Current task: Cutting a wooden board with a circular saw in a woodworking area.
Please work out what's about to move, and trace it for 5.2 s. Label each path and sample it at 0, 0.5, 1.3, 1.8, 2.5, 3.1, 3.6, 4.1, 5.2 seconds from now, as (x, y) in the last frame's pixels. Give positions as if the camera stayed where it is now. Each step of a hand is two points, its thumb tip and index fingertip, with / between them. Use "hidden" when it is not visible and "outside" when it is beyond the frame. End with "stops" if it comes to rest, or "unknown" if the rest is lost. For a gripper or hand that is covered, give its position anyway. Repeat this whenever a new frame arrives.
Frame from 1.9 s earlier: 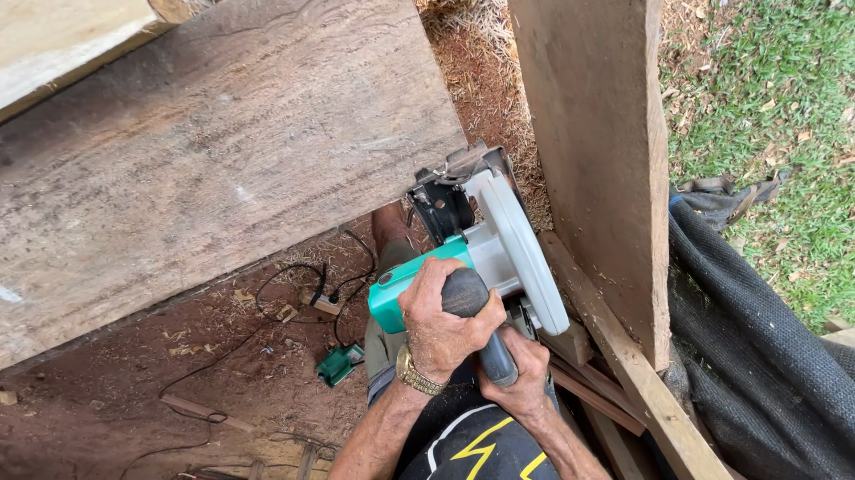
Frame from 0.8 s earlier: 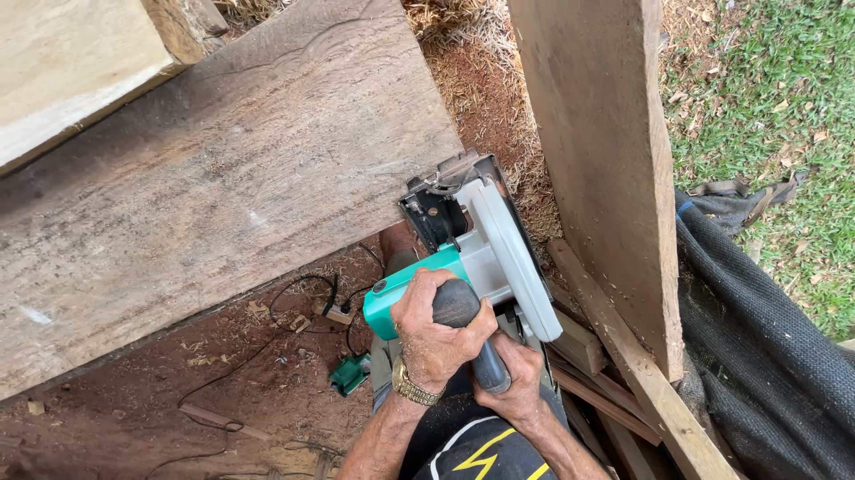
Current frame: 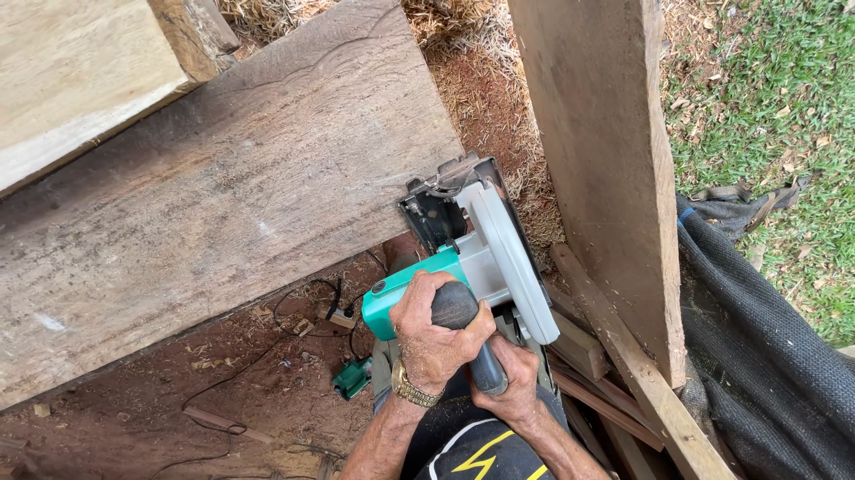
teal and grey circular saw: (468, 272) (465, 262) (455, 246) (449, 235) (443, 227) (437, 219) (428, 203) (418, 181) (560, 266)
left hand: (483, 303)/(456, 287) (480, 292)/(452, 275) (470, 276)/(440, 259) (464, 263)/(433, 245) (458, 254)/(425, 235) (449, 244)/(417, 227) (439, 227)/(407, 209) (427, 204)/(389, 183) (579, 307)/(542, 271)
right hand: (470, 364)/(477, 351) (467, 356)/(474, 342) (457, 345)/(462, 327) (451, 336)/(456, 315) (448, 330)/(454, 310) (442, 325)/(448, 306) (433, 314)/(442, 299) (423, 299)/(431, 282) (540, 381)/(554, 354)

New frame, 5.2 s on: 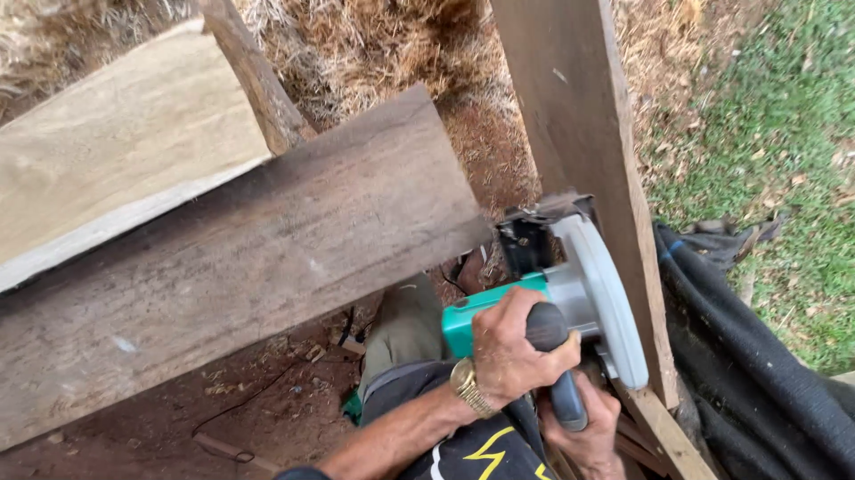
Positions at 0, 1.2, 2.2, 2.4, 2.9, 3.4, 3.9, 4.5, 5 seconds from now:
teal and grey circular saw: (557, 300) (513, 322) (490, 309) (488, 309) (485, 304) (480, 298) (476, 292) (473, 284) (465, 270)
left hand: (571, 333)/(542, 305) (536, 375)/(513, 358) (504, 346)/(485, 331) (503, 343)/(486, 328) (500, 340)/(482, 324) (496, 333)/(477, 317) (490, 325)/(471, 309) (484, 315)/(466, 299) (476, 301)/(455, 283)
right hand: (544, 396)/(555, 372) (513, 411)/(529, 398) (498, 393)/(503, 380) (495, 391)/(500, 377) (489, 387)/(495, 373) (485, 378)/(491, 365) (477, 374)/(485, 361) (473, 367)/(480, 354) (465, 354)/(473, 344)

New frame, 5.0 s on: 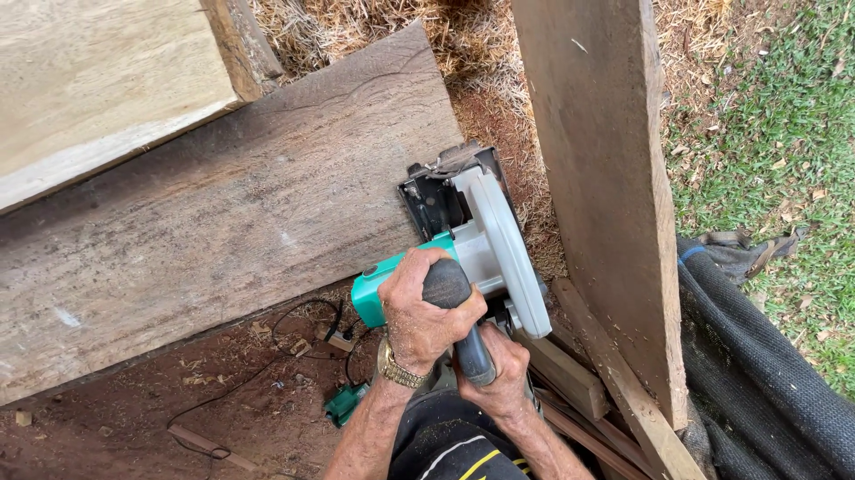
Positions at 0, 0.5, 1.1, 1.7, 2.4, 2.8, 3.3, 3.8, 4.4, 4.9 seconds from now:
teal and grey circular saw: (462, 257) (482, 275) (569, 423) (426, 408) (328, 284) (330, 269) (341, 292) stops
weathered grey-brown wooden board: (230, 207) (230, 207) (230, 207) (230, 207) (230, 207) (230, 207) (230, 207) (230, 207) (230, 207) (115, 295)
left hand: (472, 286)/(449, 262) (491, 294)/(466, 268) (570, 428)/(538, 407) (437, 387)/(416, 374) (397, 416)/(374, 407) (391, 412)/(364, 403) (362, 413)/(344, 396) (284, 453)/(300, 442) (192, 421)/(209, 398) (52, 442)/(115, 406)
right hand: (456, 351)/(466, 339) (477, 362)/(483, 334) (570, 456)/(570, 431) (467, 428)/(460, 400) (360, 299)/(348, 283) (374, 282)/(362, 270) (436, 357)/(449, 337) (441, 346)/(448, 337) (404, 286)/(424, 255) (405, 294)/(425, 270)

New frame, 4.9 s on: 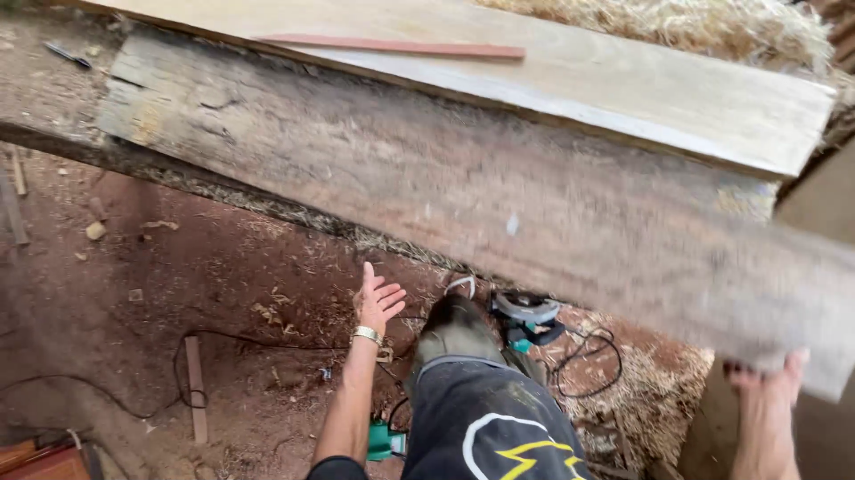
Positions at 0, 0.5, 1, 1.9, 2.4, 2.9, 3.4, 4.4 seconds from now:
weathered grey-brown wooden board: (481, 207) (468, 250) (391, 196) (494, 84) (503, 301) (616, 282) (598, 246) (631, 249)
left hand: (370, 266)/(384, 277) (330, 233)/(337, 242) (321, 223)/(355, 238) (332, 183)/(353, 184) (760, 326)/(710, 213) (703, 238)/(654, 223) (656, 202)/(623, 187) (586, 324)/(629, 283)

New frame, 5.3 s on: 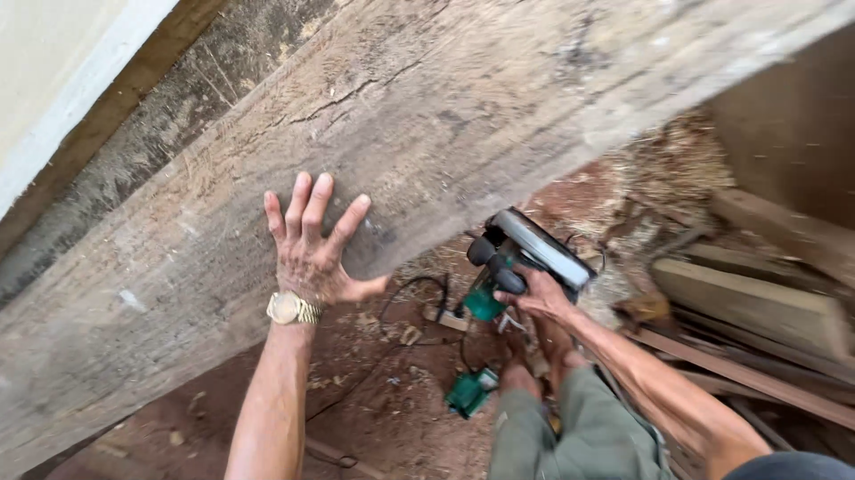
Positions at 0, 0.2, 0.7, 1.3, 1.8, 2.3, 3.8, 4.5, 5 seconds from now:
teal and grey circular saw: (521, 264) (593, 321) (812, 293) (749, 192) (725, 217) (730, 212) (705, 183) (700, 172) (696, 158)
left hand: (394, 271)/(364, 199) (386, 275)/(359, 199) (380, 273)/(357, 190) (405, 192)/(341, 145) (402, 16)/(321, 23) (400, 16)/(322, 23) (401, 16)/(322, 20) stops
right hand: (499, 298)/(508, 265) (588, 365)/(590, 329) (754, 434)/(812, 378) (725, 329)/(772, 299) (726, 352)/(762, 321) (756, 335)/(775, 323) (733, 304)/(751, 289) (728, 298)/(745, 285) (723, 287)/(741, 271)

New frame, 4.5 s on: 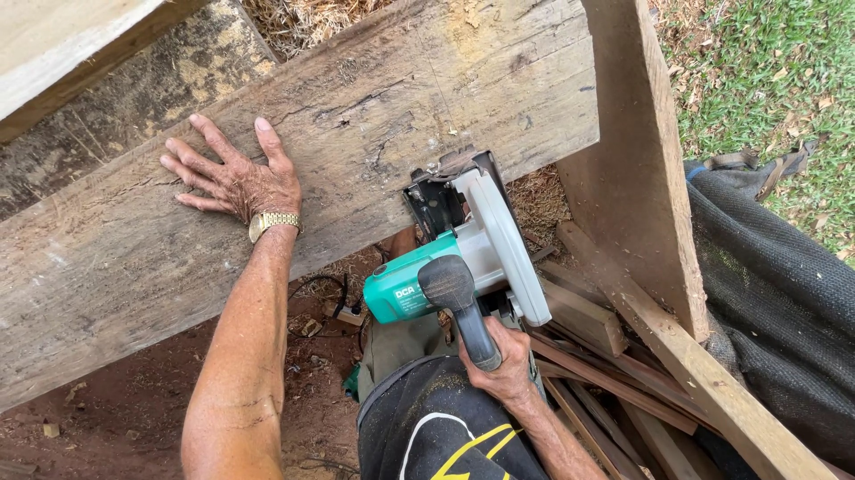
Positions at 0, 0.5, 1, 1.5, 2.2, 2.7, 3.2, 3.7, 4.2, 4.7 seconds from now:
teal and grey circular saw: (461, 255) (457, 247) (455, 238) (450, 231) (444, 220) (441, 214) (436, 205) (436, 203) (440, 207) (442, 215)
right hand: (461, 340)/(467, 333) (457, 334)/(464, 325) (454, 327)/(461, 318) (449, 318)/(458, 311) (443, 307)/(453, 301) (443, 305)/(451, 297) (436, 299)/(443, 290) (436, 295)/(443, 286) (438, 301)/(445, 284) (442, 299)/(448, 280)

